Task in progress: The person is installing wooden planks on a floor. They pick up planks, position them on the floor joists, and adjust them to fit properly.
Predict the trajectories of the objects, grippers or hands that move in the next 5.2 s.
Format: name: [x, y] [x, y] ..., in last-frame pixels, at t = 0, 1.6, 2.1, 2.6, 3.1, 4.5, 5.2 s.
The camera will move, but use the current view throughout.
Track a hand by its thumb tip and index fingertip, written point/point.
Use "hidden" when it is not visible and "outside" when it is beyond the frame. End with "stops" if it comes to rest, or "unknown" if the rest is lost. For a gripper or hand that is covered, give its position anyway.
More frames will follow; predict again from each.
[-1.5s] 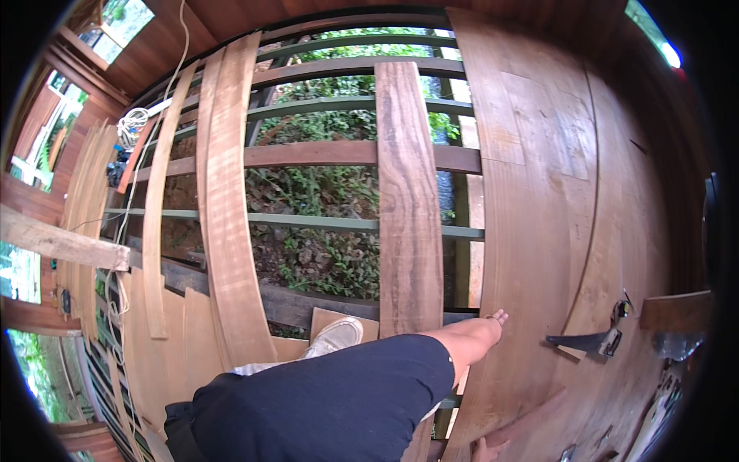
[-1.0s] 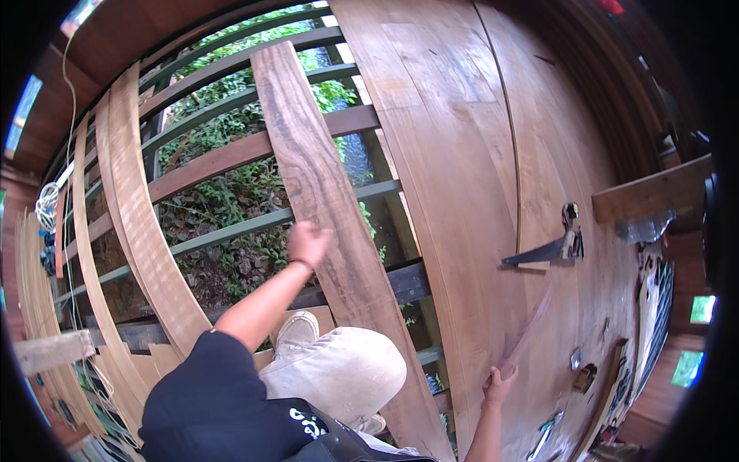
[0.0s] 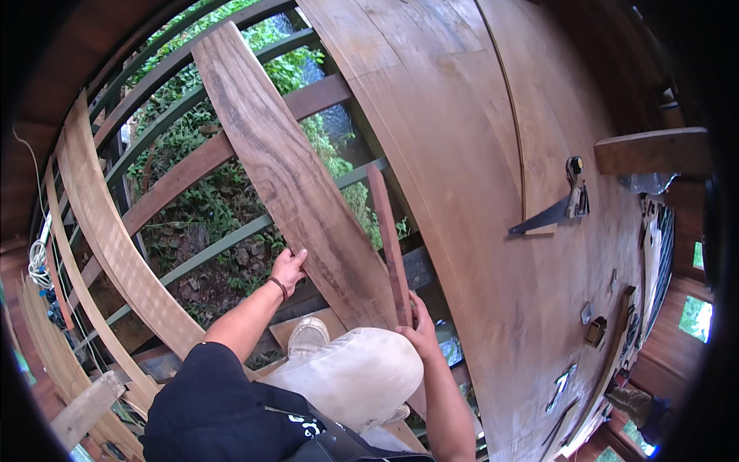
wide dark-grained floor plank: [337, 260] [305, 274] [296, 243] stops
short reddish wood block: [391, 248] [442, 312] [350, 227] [328, 158] [344, 144] [335, 145] [335, 167]
left hand: [305, 248]/[306, 247] [299, 303]/[299, 299] [223, 228]/[220, 227] [224, 224]/[223, 233] [226, 229]/[225, 238] stops
right hand: [396, 328]/[410, 290] [440, 380]/[454, 339] [365, 274]/[337, 277] [311, 158]/[301, 170] [326, 142]/[325, 149] [310, 141]/[309, 145] [348, 150]/[324, 167]

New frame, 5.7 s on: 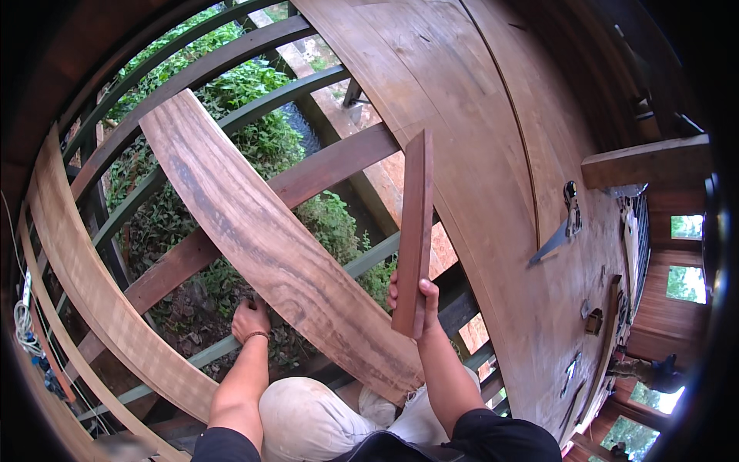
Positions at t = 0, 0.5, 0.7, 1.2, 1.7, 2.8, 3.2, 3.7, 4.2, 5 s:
wide dark-grained floor plank: [309, 289] [309, 289] [309, 289] [309, 289] [309, 289] [345, 279] [374, 270] [376, 260] [371, 260] [371, 266]
short reddish wood block: [415, 231] [409, 217] [412, 216] [446, 219] [517, 286] stops
left hand: [259, 296]/[256, 309] [259, 296]/[256, 309] [260, 296]/[256, 309] [261, 297]/[256, 308] [250, 290]/[244, 294] [355, 297]/[364, 289] [387, 268]/[392, 264] [378, 251]/[369, 251] [373, 249]/[362, 249] [381, 259]/[373, 256]
right hand: [422, 281]/[398, 273] [411, 260]/[393, 252] [416, 261]/[397, 252] [439, 267]/[442, 251] [507, 322]/[533, 304] [469, 432]/[466, 435] [472, 425]/[468, 424] [471, 421]/[465, 420] [469, 420]/[464, 420] [466, 421]/[459, 422]

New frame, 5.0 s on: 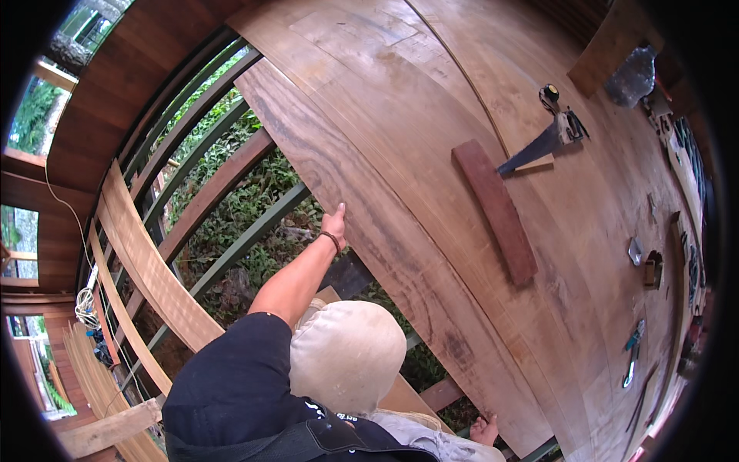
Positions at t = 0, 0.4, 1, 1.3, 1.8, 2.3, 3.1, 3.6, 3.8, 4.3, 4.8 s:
wide dark-grained floor plank: [390, 240] [388, 265] [389, 257] [389, 260] [393, 259] [392, 265] [392, 252] [392, 265] [392, 253] [394, 238] [371, 216]
left hand: [343, 201]/[345, 204] [331, 197]/[339, 203] [325, 182]/[328, 188] [323, 183]/[327, 192] [326, 190]/[329, 198] [324, 188]/[324, 195] [331, 188]/[339, 192] [345, 204]/[350, 209] [351, 207]/[350, 212] [298, 179]/[297, 189] [298, 136]/[294, 160]
right hand: [495, 413]/[487, 413] [497, 404]/[489, 403] [483, 397]/[476, 397] [486, 406]/[477, 401] [483, 406]/[479, 402] [482, 406]/[477, 402] [489, 405]/[479, 404] [492, 411]/[480, 408] [490, 413]/[475, 416] [492, 264]/[499, 261] [415, 163]/[436, 140]

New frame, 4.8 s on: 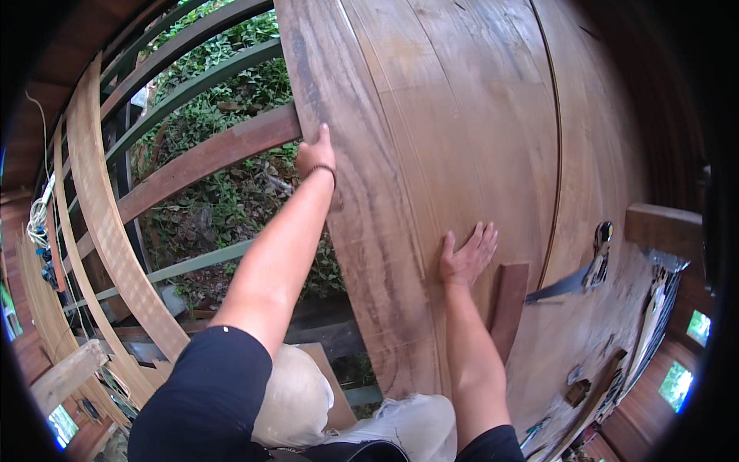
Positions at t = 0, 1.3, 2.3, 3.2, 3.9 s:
wide dark-grained floor plank: [375, 266] [366, 242] [362, 232] [371, 218] [356, 223]
left hand: [327, 124]/[309, 147] [326, 146]/[308, 163] [320, 134]/[320, 150] [329, 142]/[327, 169] [313, 150]/[314, 168]
right hand: [449, 235]/[484, 222] [472, 127]/[505, 129] [476, 128]/[510, 130] [479, 136]/[509, 135] [467, 131]/[500, 131]

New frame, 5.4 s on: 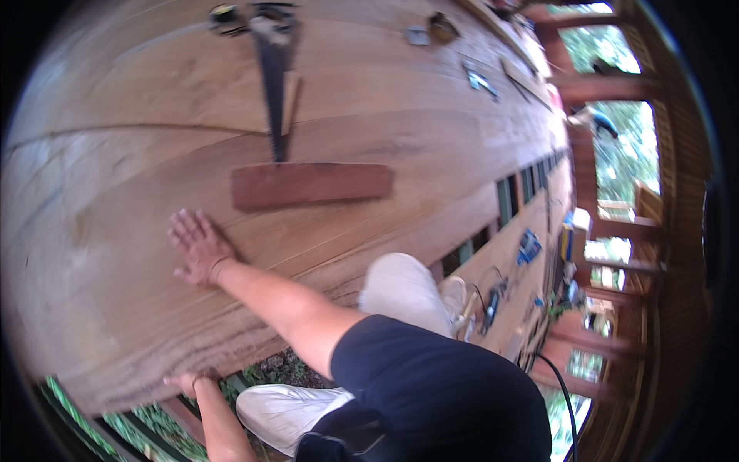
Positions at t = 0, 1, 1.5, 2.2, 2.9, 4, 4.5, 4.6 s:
wide dark-grained floor plank: [312, 300] [274, 277] [265, 280] [270, 277] [267, 291] [333, 275] [355, 253] [358, 253]
left hand: [164, 372]/[194, 369] [171, 349]/[179, 341] [169, 357]/[182, 351] [172, 353]/[182, 346] [169, 365]/[176, 357] [295, 317]/[273, 290] [373, 256]/[359, 211] [375, 259]/[361, 212]

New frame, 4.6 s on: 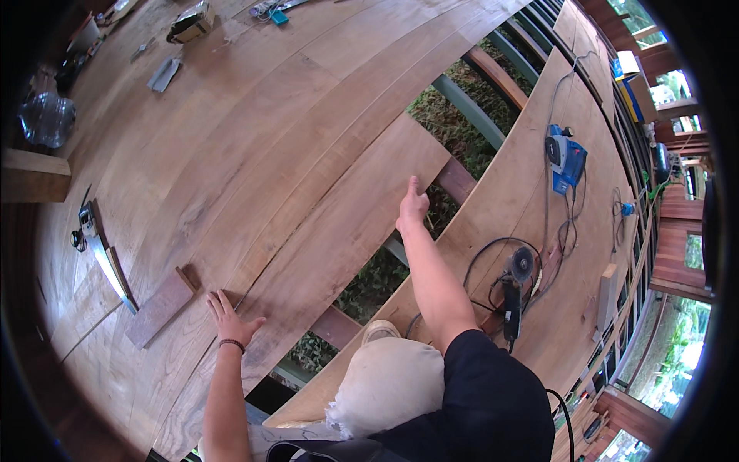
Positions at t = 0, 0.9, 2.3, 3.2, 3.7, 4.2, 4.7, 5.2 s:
wide dark-grained floor plank: [283, 300] [283, 305] [224, 379] [216, 386] [209, 400] [197, 415] [191, 419] [191, 427]
short reddish wood block: [161, 307] [161, 307] [161, 307] [161, 307] [161, 307] [155, 305] [172, 268] [175, 407]
left hand: [263, 321]/[215, 292] [261, 331]/[217, 295] [216, 377]/[207, 370] [200, 422]/[210, 419] [200, 425]/[218, 426] [199, 425]/[217, 426] [200, 423]/[220, 426] [234, 457]/[242, 458]
right hand: [414, 175]/[415, 188] [406, 189]/[404, 199] [290, 180]/[287, 161] [173, 352]/[156, 342] [173, 352]/[156, 343] [174, 324]/[144, 316] [184, 289]/[156, 264] [176, 429]/[163, 401]

